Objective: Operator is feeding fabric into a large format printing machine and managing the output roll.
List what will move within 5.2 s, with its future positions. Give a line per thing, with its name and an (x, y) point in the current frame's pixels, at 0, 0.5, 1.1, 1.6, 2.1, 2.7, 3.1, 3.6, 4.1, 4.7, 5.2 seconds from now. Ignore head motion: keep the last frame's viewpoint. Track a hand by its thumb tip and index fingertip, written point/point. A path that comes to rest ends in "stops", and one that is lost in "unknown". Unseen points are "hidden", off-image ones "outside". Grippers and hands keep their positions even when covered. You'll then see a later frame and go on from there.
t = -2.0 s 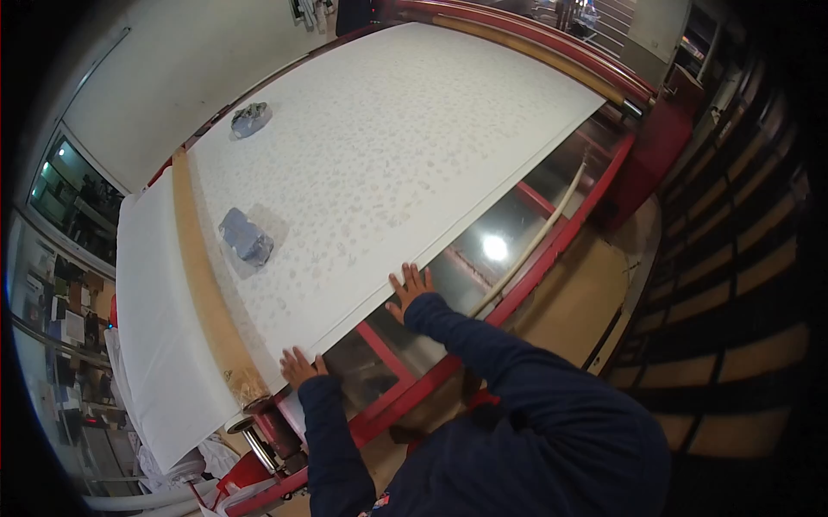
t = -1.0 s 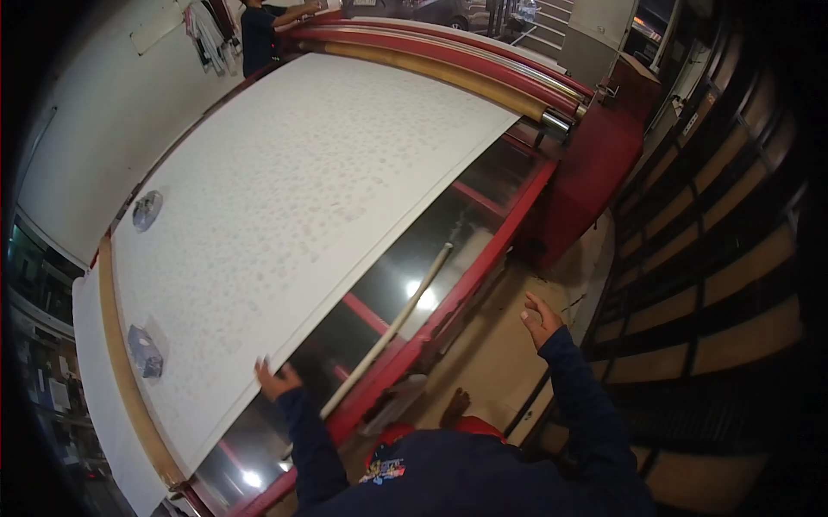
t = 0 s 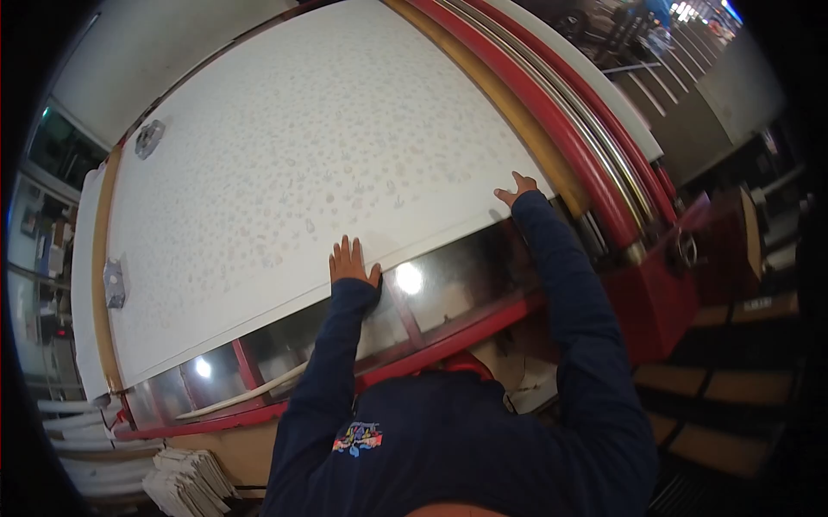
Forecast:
left hand: (375, 267)/(354, 241) (383, 272)/(360, 252) (352, 351)/(331, 340) (357, 458)/(353, 458) (338, 492)/(339, 494) (311, 506)/(306, 505) (200, 461)/(196, 459) (132, 411)/(128, 405) (150, 389)/(138, 375) (141, 392)/(133, 377) (107, 385)/(108, 389)
right hand: (494, 195)/(516, 172) (508, 194)/(533, 176) (457, 213)/(473, 202) (373, 273)/(395, 242) (257, 321)/(268, 289) (204, 363)/(209, 335) (188, 374)/(191, 351) (166, 378)/(169, 362) (162, 381)/(164, 364) (167, 373)/(173, 361) (172, 373)/(168, 358)

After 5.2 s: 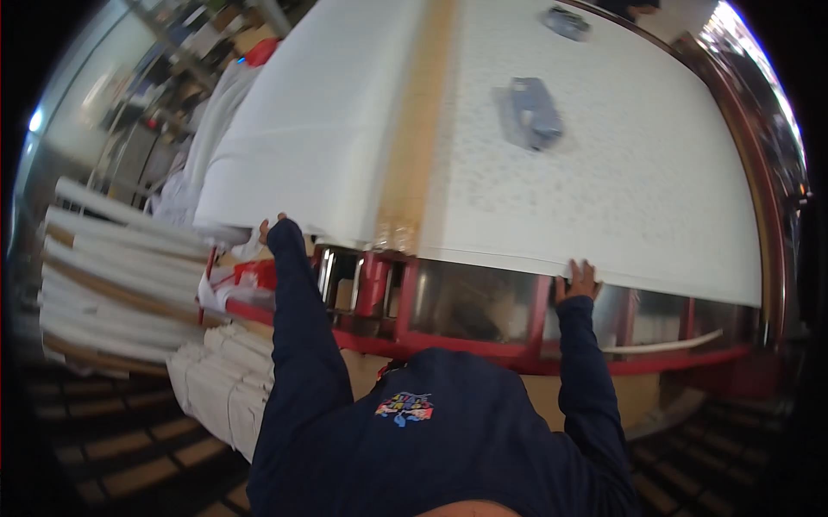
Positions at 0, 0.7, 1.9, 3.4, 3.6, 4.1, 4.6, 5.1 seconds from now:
long white fabric sheet: (472, 149) (472, 149) (330, 131) (220, 143) (219, 152) (204, 137) (219, 128) (215, 112)
left hand: (263, 212)/(250, 219) (332, 258)/(340, 257) (283, 245)/(279, 253) (196, 235)/(197, 233) (205, 230)/(212, 223) (185, 190)/(194, 185) (202, 181)/(208, 172) (186, 166)/(189, 162)
right hand: (551, 274)/(565, 254) (546, 146)/(571, 125) (493, 206)/(509, 167) (233, 281)/(238, 260) (172, 271)/(181, 258) (176, 205)/(186, 202) (180, 186)/(191, 180) (155, 185)/(168, 167)

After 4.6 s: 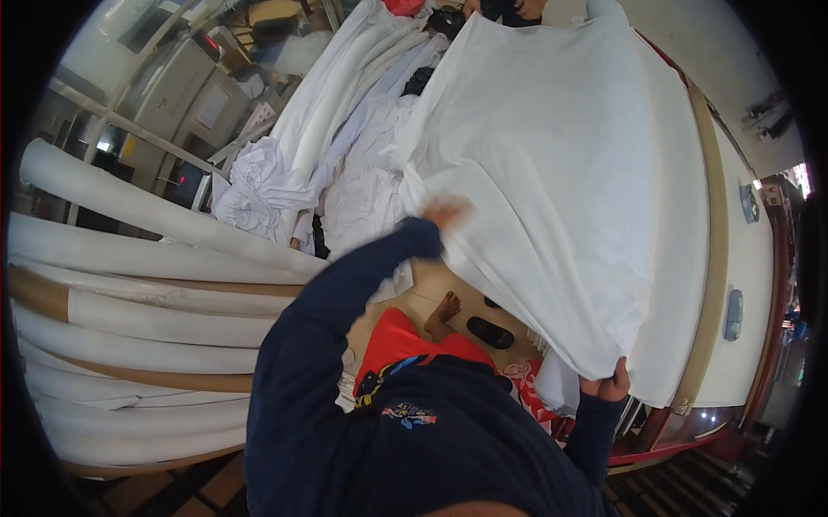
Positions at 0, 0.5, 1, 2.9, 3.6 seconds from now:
long white fabric sheet: (543, 181) (554, 161) (531, 110) (423, 92) (397, 117)
left hand: (460, 235)/(471, 222) (466, 212)/(471, 206) (410, 102)/(414, 99) (274, 132)/(275, 134) (293, 187)/(290, 179)
right hand: (624, 370)/(610, 344) (547, 330)/(583, 304) (724, 205)/(716, 168) (549, 66)/(538, 48) (467, 167)/(466, 150)

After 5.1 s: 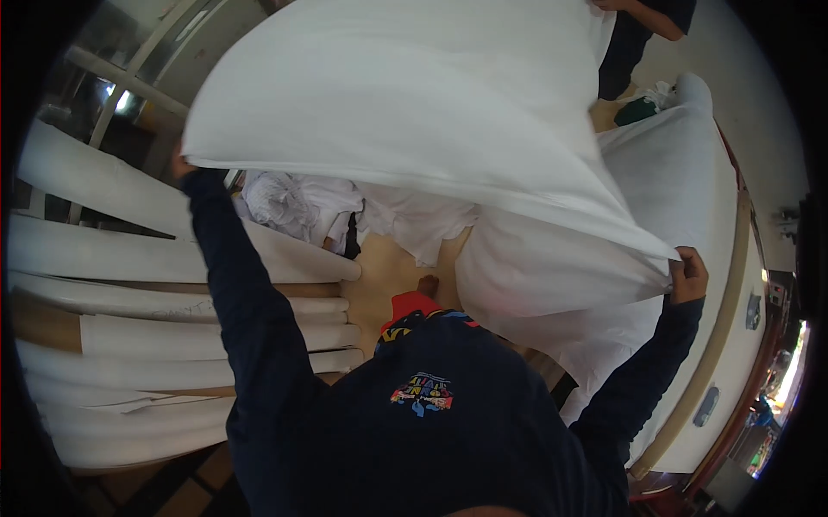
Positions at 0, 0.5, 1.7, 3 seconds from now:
long white fabric sheet: (446, 110) (501, 118) (493, 107) (601, 264)
left hand: (192, 141)/(195, 132) (463, 206)/(471, 179) (325, 120)/(322, 112) (379, 223)/(382, 227)
right hand: (671, 264)/(672, 259) (518, 250)/(510, 228) (635, 260)/(627, 234) (529, 341)/(536, 342)

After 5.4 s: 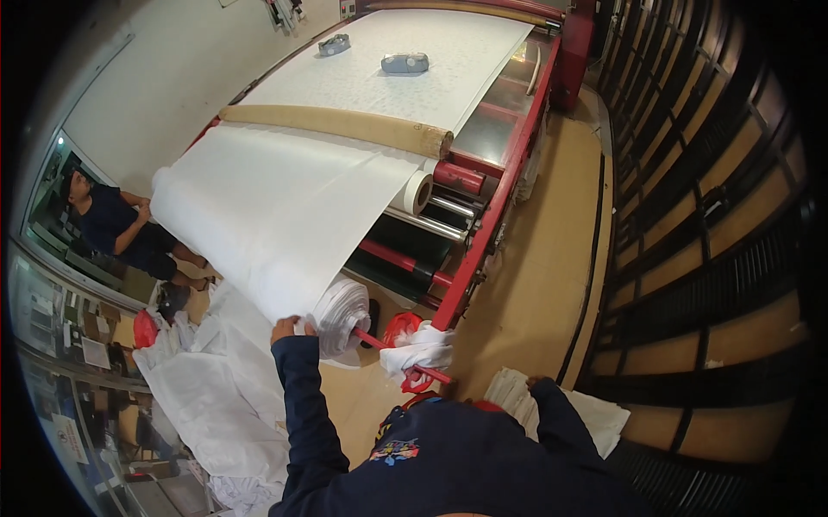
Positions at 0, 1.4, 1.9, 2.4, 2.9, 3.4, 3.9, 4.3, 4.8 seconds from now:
blue plastic-wrapped weight block: (405, 63) (405, 63) (383, 71) (394, 65) (475, 107) (475, 131) (473, 134) (468, 128) (416, 91)
long white fabric sheet: (285, 200) (306, 171) (306, 171) (306, 171) (317, 212) (301, 180) (300, 178) (304, 178) (291, 178)
left hand: (309, 327)/(298, 320) (407, 194)/(405, 201) (384, 208)/(384, 231) (384, 207)/(381, 232) (380, 234)/(387, 261) (359, 171)/(355, 196) (375, 196)/(373, 223) (377, 214)/(378, 240) (358, 213)/(359, 236)
right hand: (527, 387)/(527, 382) (465, 87)/(461, 76) (385, 73)/(379, 56) (401, 62)/(389, 45) (487, 89)/(458, 81) (497, 123)/(465, 107) (496, 129)/(463, 110) (491, 119)/(459, 103) (421, 88)/(412, 69)

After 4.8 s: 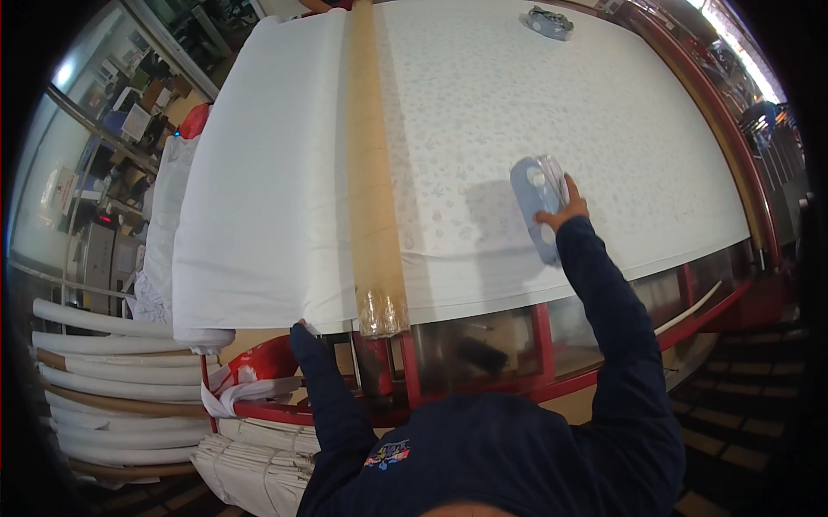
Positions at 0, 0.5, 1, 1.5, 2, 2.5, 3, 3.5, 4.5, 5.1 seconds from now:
blue plastic-wrapped weight block: (542, 204) (545, 160) (555, 161) (549, 159) (554, 160) (555, 159) (554, 161) (554, 157) (446, 102) (455, 116)
long white fabric sheet: (291, 181) (292, 175) (294, 167) (292, 166) (285, 173) (293, 175) (291, 171) (285, 197) (300, 174) (290, 175)
left hand: (289, 292)/(293, 295) (277, 303)/(285, 301) (303, 316)/(317, 310) (303, 324)/(320, 315) (288, 310)/(299, 296) (295, 317)/(305, 302) (302, 321)/(313, 306) (305, 324)/(315, 312) (312, 334)/(310, 329) (317, 310)/(284, 295)
right hand: (539, 218)/(568, 176) (536, 171)/(564, 144) (536, 176)/(569, 152) (525, 190)/(553, 162) (535, 184)/(568, 156) (540, 171)/(573, 145) (544, 176)/(574, 149) (550, 167)/(579, 142) (428, 113)/(459, 94) (490, 291)/(517, 260)

